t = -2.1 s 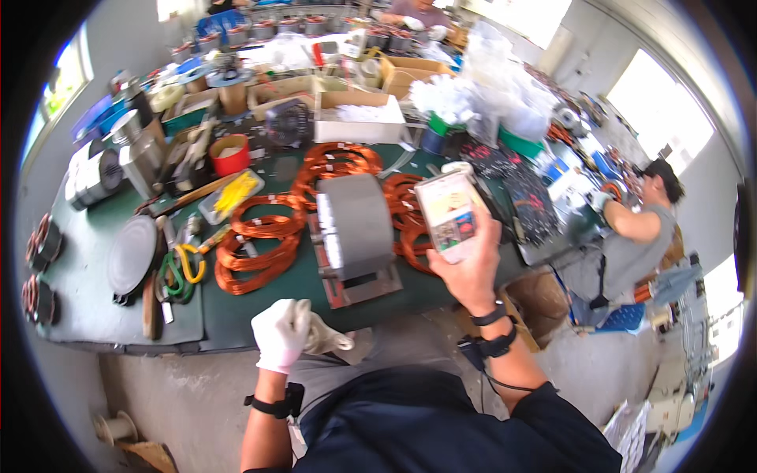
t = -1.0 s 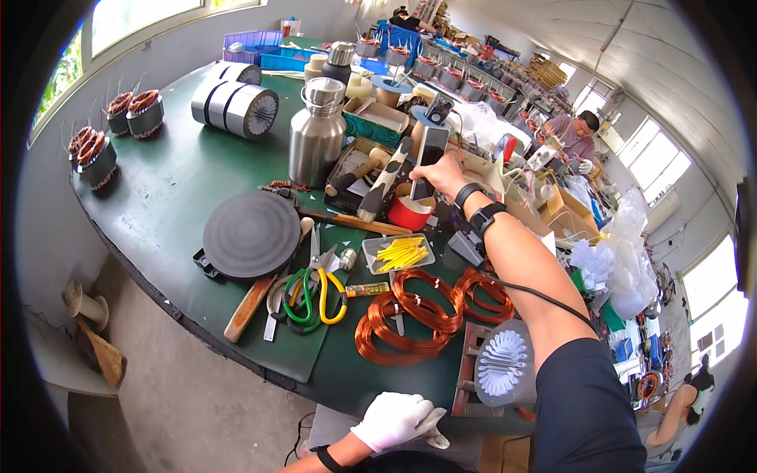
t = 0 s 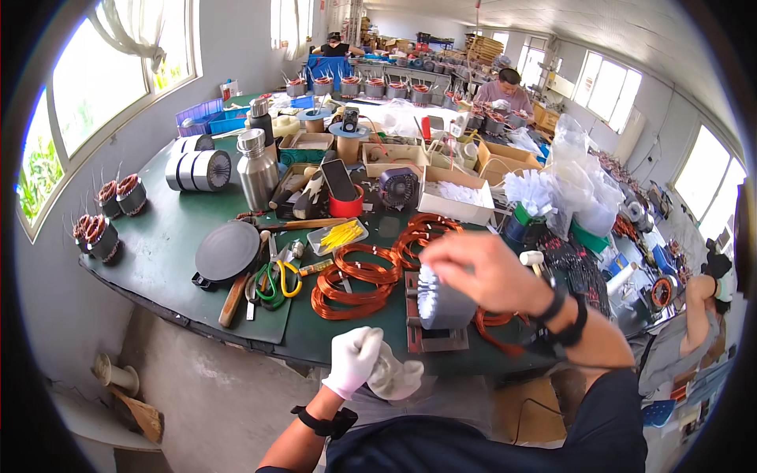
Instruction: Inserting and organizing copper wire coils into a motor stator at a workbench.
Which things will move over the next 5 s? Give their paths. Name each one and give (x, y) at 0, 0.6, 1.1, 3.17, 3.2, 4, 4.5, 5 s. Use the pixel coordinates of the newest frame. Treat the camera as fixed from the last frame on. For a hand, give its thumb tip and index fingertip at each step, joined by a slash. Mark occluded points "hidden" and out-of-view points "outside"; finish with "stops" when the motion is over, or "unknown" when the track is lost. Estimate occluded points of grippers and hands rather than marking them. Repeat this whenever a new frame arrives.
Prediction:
left hand: (377, 333)/(377, 348) (356, 314)/(378, 331) (415, 363)/(401, 342) (489, 396)/(491, 390) (489, 397)/(491, 390) (516, 384)/(511, 378) (526, 345)/(529, 335) (529, 379)/(528, 375)
right hand: (438, 271)/(428, 257) (465, 388)/(453, 360) (481, 356)/(488, 347) (497, 324)/(471, 315) (498, 326)/(469, 314) (490, 315)/(494, 306) (480, 331)/(484, 313) (475, 331)/(477, 310)

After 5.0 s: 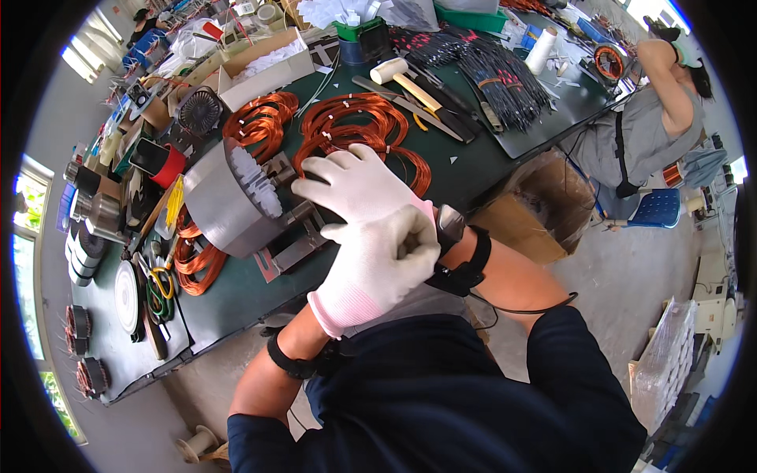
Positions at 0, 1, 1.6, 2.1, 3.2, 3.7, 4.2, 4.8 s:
copper wire coil: (396, 175) (396, 175) (377, 181) (372, 168) (298, 231) (328, 229) (329, 263) (332, 242)
left hand: (427, 251)/(424, 245) (448, 293)/(436, 261) (221, 282)/(221, 278) (278, 295)/(280, 281) (219, 257)/(255, 277) (304, 274)/(324, 284) (315, 271)/(310, 249) (295, 245)/(292, 234)
right hand: (329, 211)/(310, 187) (328, 146)/(319, 160) (402, 158)/(405, 136) (408, 155)/(402, 150) (426, 169)/(415, 170) (334, 219)/(319, 180) (347, 264)/(315, 244) (335, 228)/(317, 211)

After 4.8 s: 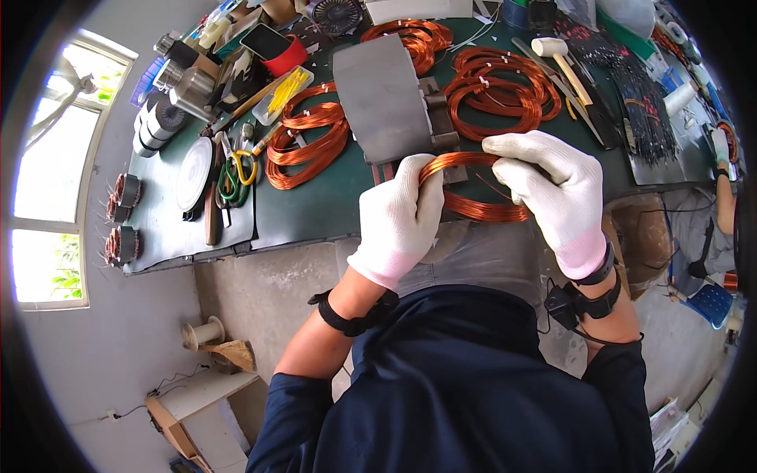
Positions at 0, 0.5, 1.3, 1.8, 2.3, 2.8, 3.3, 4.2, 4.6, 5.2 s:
copper wire coil: (475, 186) (472, 180) (487, 173) (512, 90) (475, 84) (462, 89) (459, 97) (405, 110) (385, 116) hidden
left hand: (433, 173)/(432, 161) (433, 171)/(434, 152) (438, 191)/(440, 183) (402, 211)/(397, 180) (405, 227)/(400, 192) (297, 233)/(289, 210) (290, 234)/(281, 209) (301, 222)/(292, 196) (309, 200)/(303, 172) (313, 173)/(298, 141)
right hand: (499, 172)/(487, 147) (503, 207)/(500, 173) (461, 238)/(483, 144) (488, 131)/(515, 54) (444, 115)/(461, 46) (446, 129)/(456, 58) (443, 135)/(448, 68) (451, 90)/(446, 37) (432, 104)/(431, 83) (414, 102)/(411, 92)

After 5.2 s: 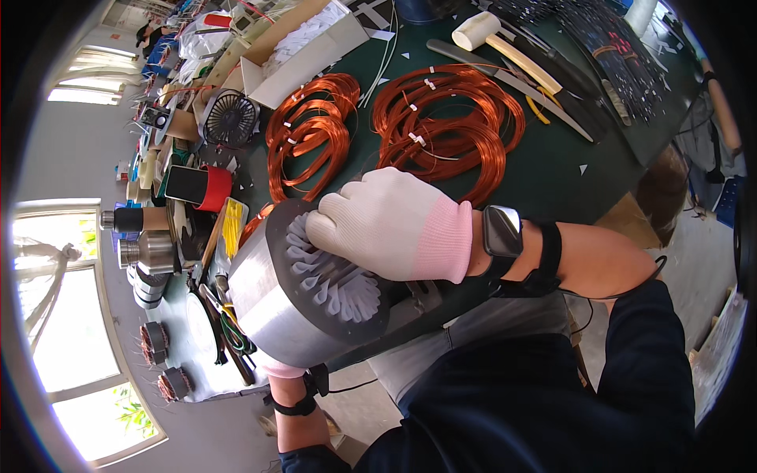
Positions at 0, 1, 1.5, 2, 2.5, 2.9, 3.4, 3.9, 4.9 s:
copper wire coil: hidden (304, 265) (326, 241) (330, 238) (326, 243) (328, 247) (334, 243) (333, 245) (325, 244)
grey motor stator with white slot liners: (307, 284) (316, 279) (323, 271) (332, 264) (326, 268) (332, 268) (339, 263) (335, 263) (315, 278)
left hand: (296, 308)/(267, 284) (307, 267)/(273, 247) (312, 271)/(274, 247) (311, 272)/(281, 247) (310, 269)/(289, 245) (315, 272)/(287, 244) (317, 269)/(297, 242) (321, 270)/(304, 243) (310, 276)/(285, 267)
right hand: (342, 240)/(332, 229) (362, 214)/(331, 200) (403, 230)/(374, 208) (415, 230)/(392, 197) (398, 234)/(374, 198) (402, 231)/(380, 196) (402, 227)/(383, 195) (394, 239)/(378, 206) (388, 237)/(359, 213)

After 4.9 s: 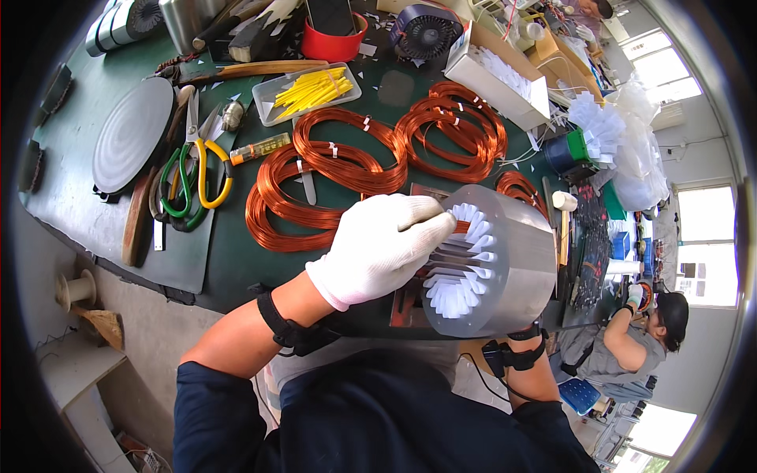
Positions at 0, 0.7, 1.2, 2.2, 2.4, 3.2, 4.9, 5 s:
copper wire coil: (457, 228) (455, 228) (442, 227) (471, 263) (477, 269) (506, 236) (503, 249) (503, 249)
grey motor stator with white slot liners: (488, 261) (488, 261) (489, 265) (455, 251) (455, 256) (486, 257) (484, 273) (484, 273)
left hand: (423, 237)/(451, 221) (412, 241)/(443, 223) (408, 234)/(438, 222) (395, 191)/(402, 172) (398, 211)/(407, 180) (442, 256)/(430, 222) (333, 281)/(334, 238) (333, 281)/(332, 239)
right hand: (481, 262)/(487, 234) (472, 258)/(474, 232) (478, 256)/(480, 230) (497, 189)/(467, 192) (494, 177)/(465, 193) (467, 284)/(483, 262) (616, 147)/(619, 140) (613, 138)/(613, 131)

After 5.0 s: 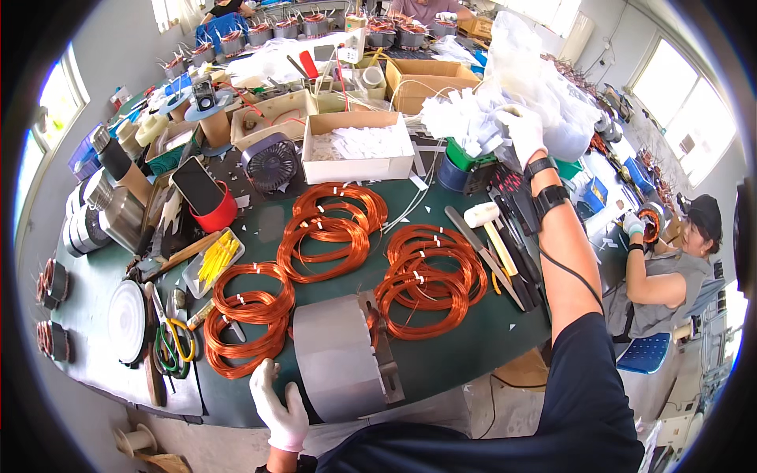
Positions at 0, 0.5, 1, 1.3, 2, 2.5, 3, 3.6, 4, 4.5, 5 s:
white insulation paper strip: hidden (394, 346) (349, 429) (329, 428) (385, 417) (376, 346) (374, 346) (371, 347) (369, 347) (358, 347) (361, 346)
left hand: (287, 388)/(265, 360) (269, 394)/(254, 378) (309, 432)/(305, 415) (329, 418)/(329, 429) (329, 422)/(328, 416) (293, 374)/(277, 358) (271, 375)/(266, 364) (281, 377)/(281, 368) stops
right hand: (497, 114)/(496, 106) (431, 344)/(430, 334) (390, 420)/(393, 418) (360, 438)/(350, 421) (403, 418)/(407, 408) (387, 352)/(385, 344) (375, 355)/(371, 347) (365, 355)/(365, 349) (376, 354)/(377, 344) (365, 355)/(366, 350) (370, 349)/(370, 345)

